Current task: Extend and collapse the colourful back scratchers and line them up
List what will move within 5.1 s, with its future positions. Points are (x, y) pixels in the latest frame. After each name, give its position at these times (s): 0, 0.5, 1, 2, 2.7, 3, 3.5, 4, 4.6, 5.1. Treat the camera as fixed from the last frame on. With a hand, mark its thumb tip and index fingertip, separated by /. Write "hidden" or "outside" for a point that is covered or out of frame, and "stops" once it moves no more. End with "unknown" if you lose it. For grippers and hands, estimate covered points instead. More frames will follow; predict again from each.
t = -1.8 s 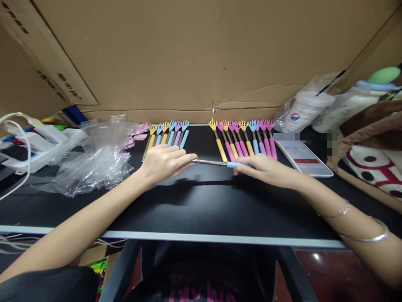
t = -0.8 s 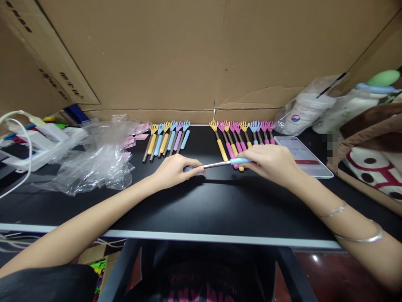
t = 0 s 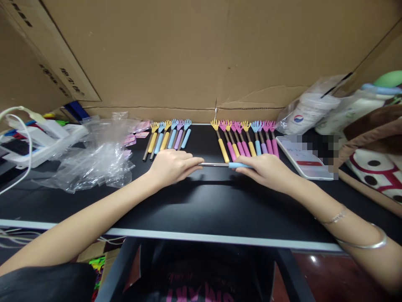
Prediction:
blue telescopic back scratcher: (223, 165) (225, 165) (224, 165) (224, 170) (227, 169) (227, 169) (228, 169) (228, 170) (217, 156) (218, 154)
left hand: (202, 166)/(200, 160) (205, 169)/(204, 169) (204, 169)/(205, 166) (206, 172)/(206, 167) (209, 173)/(211, 172) (209, 173)/(211, 172) (209, 175)/(212, 173) (210, 175)/(212, 173) (197, 158)/(195, 155) (195, 153)/(191, 152)
right hand: (236, 169)/(235, 165) (239, 167)/(238, 161) (237, 167)/(236, 161) (233, 172)/(232, 170) (236, 170)/(236, 163) (237, 170)/(237, 163) (237, 171)/(236, 165) (237, 172)/(235, 165) (239, 163)/(240, 159) (240, 160)/(240, 159)

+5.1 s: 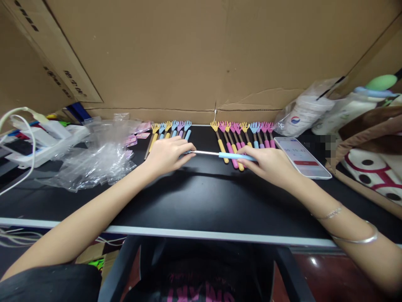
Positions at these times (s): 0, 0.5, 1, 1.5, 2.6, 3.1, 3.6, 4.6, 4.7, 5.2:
left hand: (195, 153)/(191, 152) (195, 156)/(192, 153) (195, 157)/(194, 154) (196, 159)/(196, 155) (201, 161)/(204, 156) (196, 161)/(199, 160) (196, 157)/(199, 154) (199, 159)/(202, 154) (199, 159)/(203, 154) (202, 161)/(202, 157)
right hand: (239, 160)/(239, 159) (239, 161)/(238, 162) (239, 162)/(235, 162) (239, 162)/(238, 169) (237, 160)/(236, 166) (239, 158)/(232, 158) (240, 159)/(233, 158) (242, 156)/(237, 167) (242, 156)/(238, 167) (238, 153)/(237, 161)

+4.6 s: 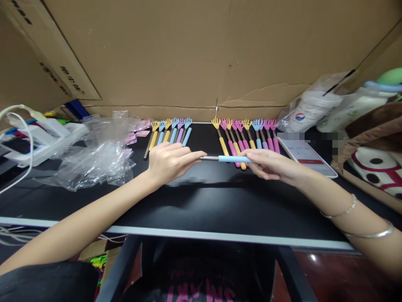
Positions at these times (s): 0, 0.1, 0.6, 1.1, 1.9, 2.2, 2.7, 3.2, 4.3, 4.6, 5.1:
blue telescopic back scratcher: (220, 159) (220, 159) (221, 157) (220, 157) (221, 162) (222, 160) (224, 160) (226, 161) (224, 173) stops
left hand: (200, 158)/(203, 152) (200, 158)/(204, 153) (203, 160)/(203, 155) (202, 159)/(202, 156) (203, 162)/(204, 156) (205, 161)/(206, 156) (202, 161)/(207, 156) (198, 166)/(199, 158) (196, 175)/(198, 169) (197, 174)/(198, 169) (197, 172)/(201, 168)
right hand: (245, 154)/(240, 166) (245, 155)/(240, 166) (241, 151)/(240, 160) (238, 162)/(236, 159) (237, 164)/(236, 170) (240, 163)/(239, 167) (244, 164)/(244, 164) (259, 167)/(260, 169) (255, 177)/(256, 173) (251, 162)/(251, 159) (240, 169)/(231, 156)

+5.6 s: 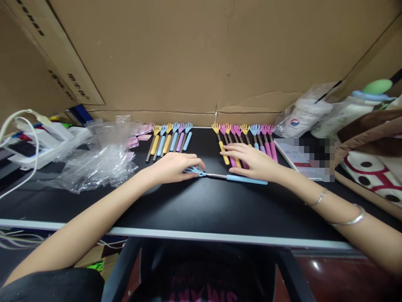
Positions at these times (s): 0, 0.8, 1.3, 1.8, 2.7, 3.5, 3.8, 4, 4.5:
right hand: (230, 170)/(221, 155) (227, 167)/(221, 158) (227, 163)/(222, 154) (224, 152)/(219, 144) (231, 150)/(226, 145) (238, 181)/(238, 176) (237, 180)/(238, 176) (237, 180)/(238, 177) (232, 183)/(233, 181)

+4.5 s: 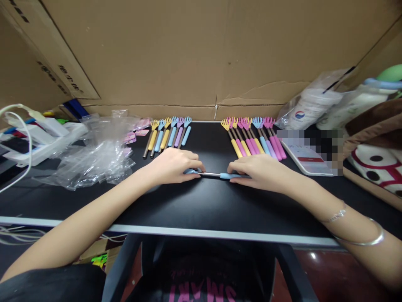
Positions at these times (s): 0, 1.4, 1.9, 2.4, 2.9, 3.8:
blue telescopic back scratcher: (220, 175) (225, 167) (225, 167) (225, 167) (225, 163) (235, 140)
left hand: (199, 174)/(202, 171) (206, 168)/(206, 163) (207, 167)/(207, 162) (206, 167)/(205, 163) (203, 162)/(198, 161) (135, 141)/(124, 140)
right hand: (233, 179)/(234, 176) (228, 172)/(229, 165) (228, 170)/(226, 167) (227, 170)/(228, 167) (233, 165)/(234, 162) (340, 147)/(339, 141)

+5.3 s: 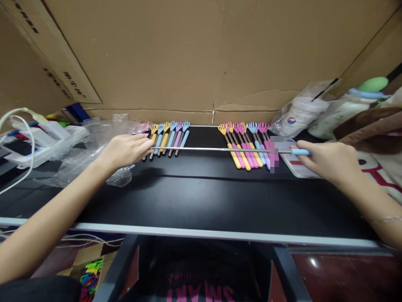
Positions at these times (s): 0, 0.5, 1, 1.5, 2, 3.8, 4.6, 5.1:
blue telescopic back scratcher: (225, 149) (228, 158) (228, 165) (224, 151) (229, 147) (228, 154) (227, 169) (226, 166)
left hand: (156, 148)/(148, 150) (190, 158)/(181, 159) (210, 169)/(200, 168) (178, 152)/(169, 153) (134, 144)/(123, 146) (166, 152)/(156, 153) (204, 171)/(190, 171) (211, 168)/(200, 167)
right hand: (296, 153)/(302, 152) (269, 160)/(268, 158) (242, 164)/(242, 164) (268, 153)/(271, 152) (323, 150)/(333, 152) (290, 159)/(290, 157) (250, 169)/(249, 168) (232, 165)/(236, 167)

